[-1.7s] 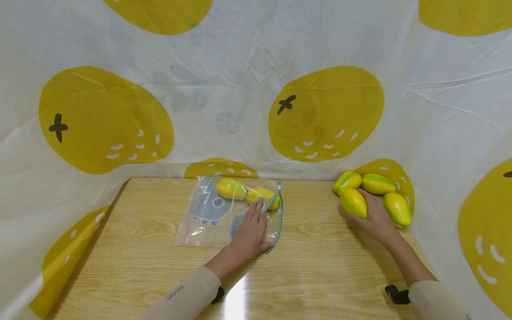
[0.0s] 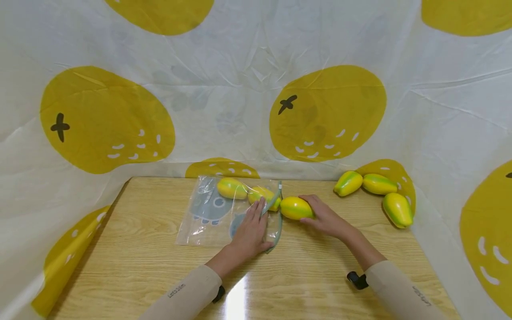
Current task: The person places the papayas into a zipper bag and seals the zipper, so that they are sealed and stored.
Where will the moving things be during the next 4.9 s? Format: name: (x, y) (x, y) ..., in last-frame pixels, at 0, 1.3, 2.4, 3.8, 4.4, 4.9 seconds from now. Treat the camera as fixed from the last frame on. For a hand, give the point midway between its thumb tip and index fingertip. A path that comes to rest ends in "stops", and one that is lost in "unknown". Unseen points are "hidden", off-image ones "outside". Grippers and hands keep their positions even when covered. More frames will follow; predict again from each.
yellow-green papaya: (297, 208) (280, 206) (266, 198) (259, 197) stops
yellow-green papaya: (233, 188) (217, 187) (206, 188) stops
yellow-green papaya: (264, 198) (248, 192) (237, 188) (230, 187) stops
right hand: (305, 209) (291, 207) (287, 202) (286, 198) (319, 200) (364, 197)

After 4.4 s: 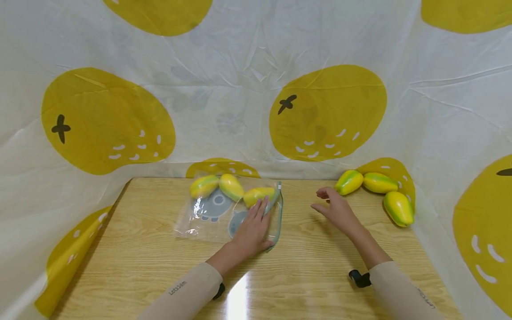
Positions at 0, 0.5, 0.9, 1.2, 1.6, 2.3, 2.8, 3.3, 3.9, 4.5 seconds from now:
yellow-green papaya: (398, 208) (398, 208) (398, 208) (396, 207) (394, 208) (389, 211) (369, 207) (333, 207) (302, 208) (288, 208)
right hand: (320, 200) (364, 196) (394, 195) (399, 199) (400, 207) (398, 209) (377, 205) (339, 206) (310, 208) (295, 208)

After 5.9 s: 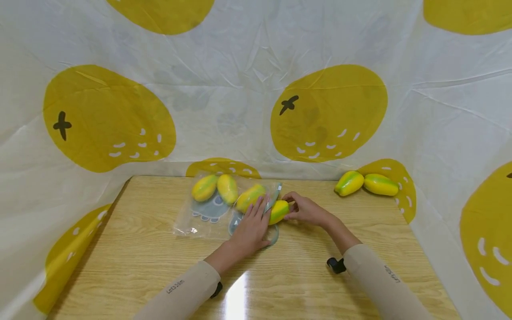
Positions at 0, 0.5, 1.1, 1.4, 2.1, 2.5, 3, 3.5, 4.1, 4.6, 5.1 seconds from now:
yellow-green papaya: (277, 212) (272, 210) (265, 202) stops
yellow-green papaya: (349, 183) (349, 183) (349, 183) (349, 183) (349, 183) (347, 183) (345, 184) (343, 187) (341, 192) (340, 193) (333, 196)
right hand: (288, 209) (283, 207) (285, 202) (289, 203) (322, 197) (347, 182) (347, 181) (350, 187) (352, 193) (350, 194) (342, 196)

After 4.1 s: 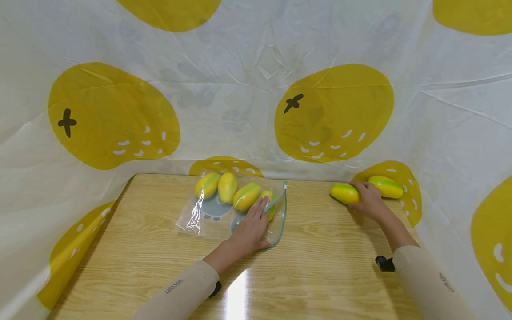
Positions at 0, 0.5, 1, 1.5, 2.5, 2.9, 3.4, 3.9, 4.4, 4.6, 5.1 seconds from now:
yellow-green papaya: (246, 196) (246, 196) (246, 196) (246, 196) (246, 196) (240, 196) (236, 196) stops
yellow-green papaya: (268, 204) (268, 204) (268, 204) (268, 204) (268, 204) (257, 203) (253, 206) (249, 208) (245, 211) stops
yellow-green papaya: (345, 193) (344, 194) (337, 197) (318, 203) (292, 207) (288, 208) (285, 210) (282, 213) (277, 215) (276, 213) (275, 211)
right hand: (356, 194) (354, 195) (346, 198) (327, 203) (300, 208) (297, 208) (293, 210) (290, 214) (290, 211) (291, 209) (287, 204)

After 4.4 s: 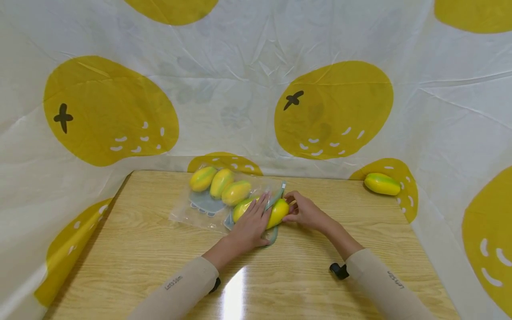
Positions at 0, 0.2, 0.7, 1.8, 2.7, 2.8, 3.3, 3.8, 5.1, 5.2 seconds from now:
yellow-green papaya: (236, 193) (236, 193) (236, 193) (236, 193) (236, 193) (236, 193) (236, 193) (216, 204) (208, 205) (208, 205)
yellow-green papaya: (245, 209) (243, 209) (243, 209) (243, 209) (243, 209) (243, 209) (243, 209) (233, 214) (229, 211) (229, 211)
yellow-green papaya: (277, 212) (276, 211) (274, 209) (272, 212) (278, 211) (280, 209) (279, 203) (264, 204) (256, 200) (256, 200)

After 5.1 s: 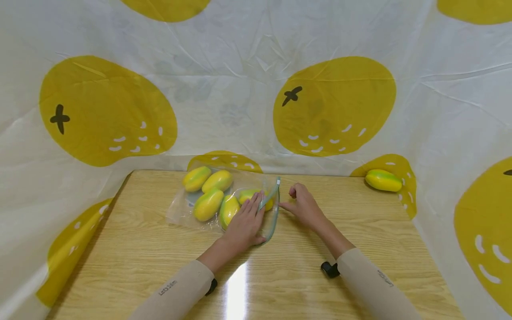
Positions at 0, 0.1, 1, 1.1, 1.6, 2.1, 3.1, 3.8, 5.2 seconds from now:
yellow-green papaya: (383, 180) (383, 180) (383, 180) (383, 180) (379, 180) (381, 182) (366, 190) (329, 200) (282, 208)
right hand: (291, 201) (295, 201) (359, 187) (367, 185) (386, 180) (392, 184) (374, 192) (336, 201) (292, 208)

